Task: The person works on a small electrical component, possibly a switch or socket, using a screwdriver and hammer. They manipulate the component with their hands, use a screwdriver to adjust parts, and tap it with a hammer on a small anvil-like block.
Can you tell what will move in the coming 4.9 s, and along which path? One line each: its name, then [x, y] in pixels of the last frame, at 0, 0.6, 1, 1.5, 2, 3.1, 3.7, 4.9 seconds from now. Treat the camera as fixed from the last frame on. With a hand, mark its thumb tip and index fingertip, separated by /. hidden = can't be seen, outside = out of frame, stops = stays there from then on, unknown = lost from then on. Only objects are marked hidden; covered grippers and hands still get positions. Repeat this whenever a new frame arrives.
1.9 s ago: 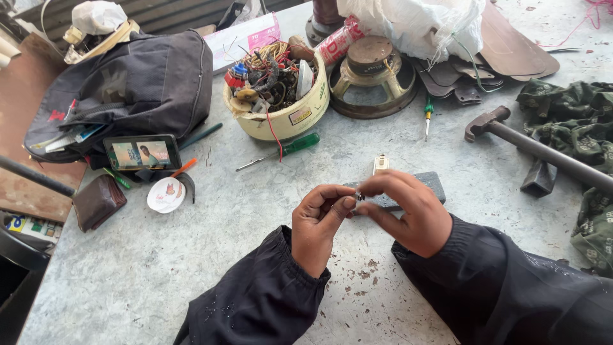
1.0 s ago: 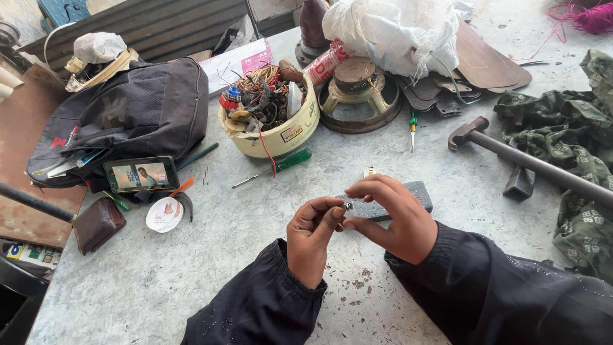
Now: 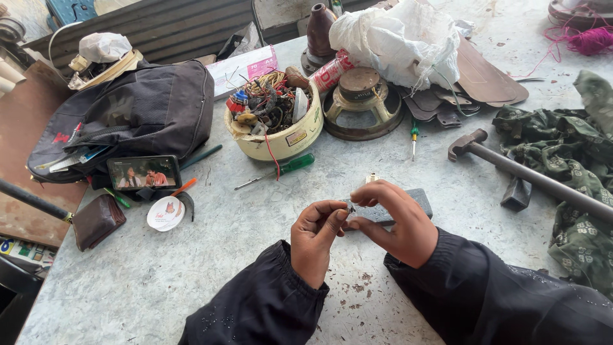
left hand: [341, 213]/[345, 207] [343, 215]/[347, 208] [343, 215]/[346, 208] [345, 216]/[350, 209] [339, 211]/[351, 217] [344, 211]/[353, 224] [343, 214]/[350, 221] [340, 212]/[344, 214]
right hand: [355, 223]/[358, 198] [355, 220]/[356, 205] [356, 224]/[356, 196] [356, 219]/[354, 208] [357, 225]/[351, 211] [356, 225]/[353, 210] [359, 224]/[354, 210] [356, 224]/[353, 202]

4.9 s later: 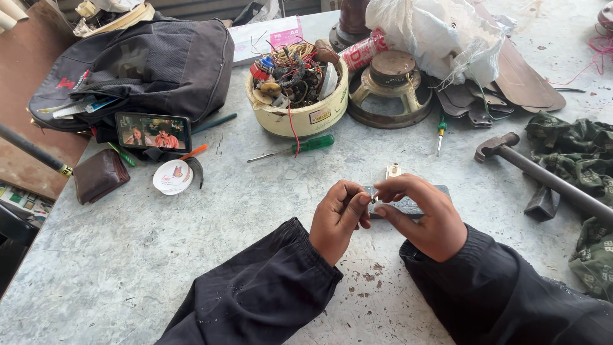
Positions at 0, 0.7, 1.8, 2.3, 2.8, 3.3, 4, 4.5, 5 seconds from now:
small metal switch contact: [373, 198] [379, 198] [374, 198] [373, 199] [373, 211] [377, 214] [353, 196] [347, 190] [347, 189]
green screwdriver with yellow collar: [442, 129] [442, 129] [442, 133] [490, 151] [551, 174] outside [414, 214] [388, 204] [378, 204]
metal hammer: [550, 179] [550, 179] [550, 179] [550, 179] [550, 179] [502, 172] [457, 172] stops
left hand: [365, 197]/[366, 200] [376, 206]/[372, 197] [370, 205]/[370, 196] [365, 203]/[371, 194] [366, 214]/[373, 208] [369, 217]/[375, 211] [346, 201]/[353, 193] [338, 194]/[343, 188] [338, 194]/[344, 188]
right hand: [381, 211]/[382, 188] [390, 208]/[385, 191] [458, 158]/[440, 148] [443, 140]/[439, 135] [506, 126]/[524, 118] [496, 180]/[508, 164] [403, 220]/[387, 196] [394, 216]/[378, 198] [386, 219]/[367, 196]

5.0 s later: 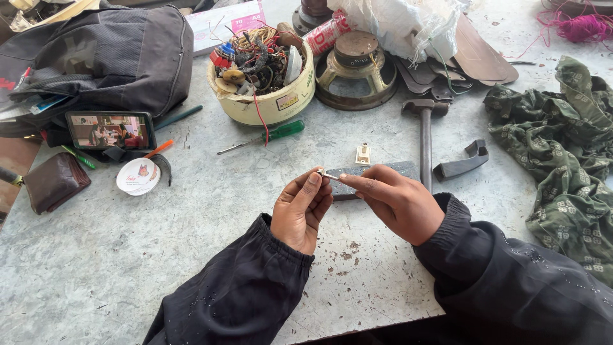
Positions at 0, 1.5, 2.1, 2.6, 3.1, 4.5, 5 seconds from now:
small metal switch contact: [321, 172] [321, 173] [326, 176] [323, 175] [325, 172] [373, 98] [354, 213]
green screwdriver with yellow collar: [351, 183] [351, 183] [353, 184] [359, 194] [374, 159] hidden [410, 190]
left hand: [313, 178]/[318, 172] [313, 180]/[319, 174] [317, 182]/[325, 178] [317, 181]/[324, 177] [318, 180]/[324, 174] [368, 102]/[369, 95] [345, 213]/[350, 211]
right hand: [360, 198]/[340, 177] [365, 198]/[341, 178] [367, 196]/[345, 179] [364, 200]/[342, 179] [382, 171]/[372, 156] [401, 152]/[401, 125] [364, 221]/[356, 207]

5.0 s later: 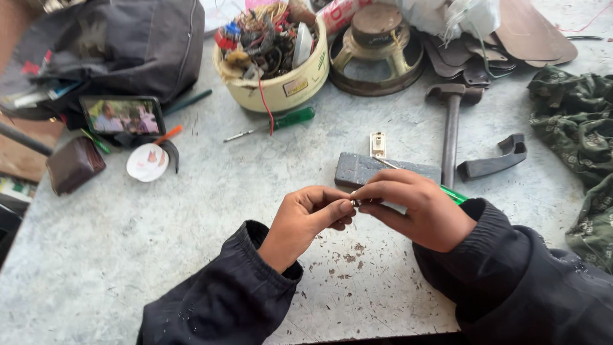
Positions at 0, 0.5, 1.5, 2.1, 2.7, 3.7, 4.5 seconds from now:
small metal switch contact: [355, 203] [355, 207] [362, 214] [364, 217] [362, 226] stops
left hand: [346, 203]/[354, 201] [352, 218]/[354, 206] [352, 223]/[351, 208] [352, 232]/[354, 216] [356, 239]/[354, 219] [356, 234]/[345, 216] [356, 233]/[346, 220]
right hand: [365, 212]/[357, 198] [365, 213]/[363, 203] [374, 210]/[366, 209] [374, 222]/[373, 217] [376, 232]/[380, 223] [375, 230]/[379, 221] [373, 229]/[376, 219]

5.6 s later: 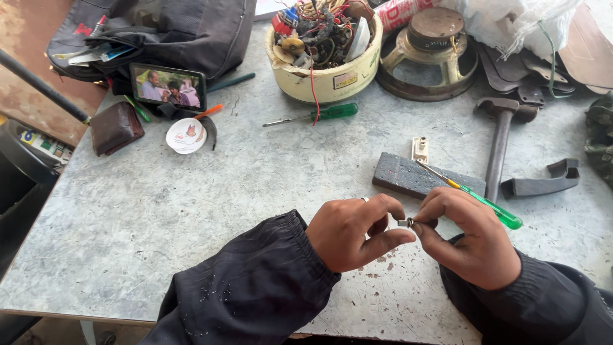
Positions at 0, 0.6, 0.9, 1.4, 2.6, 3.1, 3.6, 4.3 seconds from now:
small metal switch contact: [406, 223] [406, 221] [406, 213] [398, 197] [377, 203] [384, 206] stops
green screwdriver with yellow collar: [467, 193] [467, 193] [467, 193] [426, 185] [441, 188] [463, 180] [437, 188] [443, 190]
gray rectangular block: [428, 180] [428, 180] [428, 180] [413, 191] [404, 209] stops
left hand: [406, 238]/[394, 218] [405, 233]/[401, 221] [405, 225]/[400, 215] [393, 203]/[394, 196] [373, 206]/[375, 197] [379, 209]/[379, 203] [381, 211]/[378, 206] [386, 214]/[382, 206]
right hand: [419, 231]/[427, 225] [417, 226]/[416, 222] [417, 219]/[417, 205] [422, 216]/[413, 168] [450, 201]/[439, 174] [483, 173]/[487, 147] [457, 187]/[463, 159] [452, 194]/[457, 157]

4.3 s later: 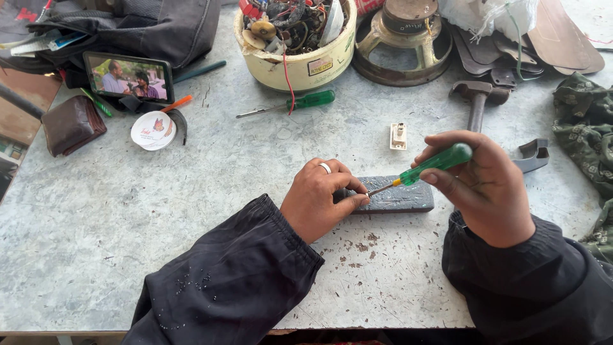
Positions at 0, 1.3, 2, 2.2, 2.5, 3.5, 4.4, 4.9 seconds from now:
green screwdriver with yellow collar: [420, 172] [428, 177] [418, 169] [403, 171] [391, 182] [393, 184] [376, 182] [384, 179]
right hand: [429, 178]/[432, 141] [396, 178]/[392, 144] [424, 158]/[426, 124] [408, 164]/[430, 126] [397, 179]/[431, 123] [396, 175]/[429, 112] [398, 170]/[398, 125] [409, 167]/[400, 121]

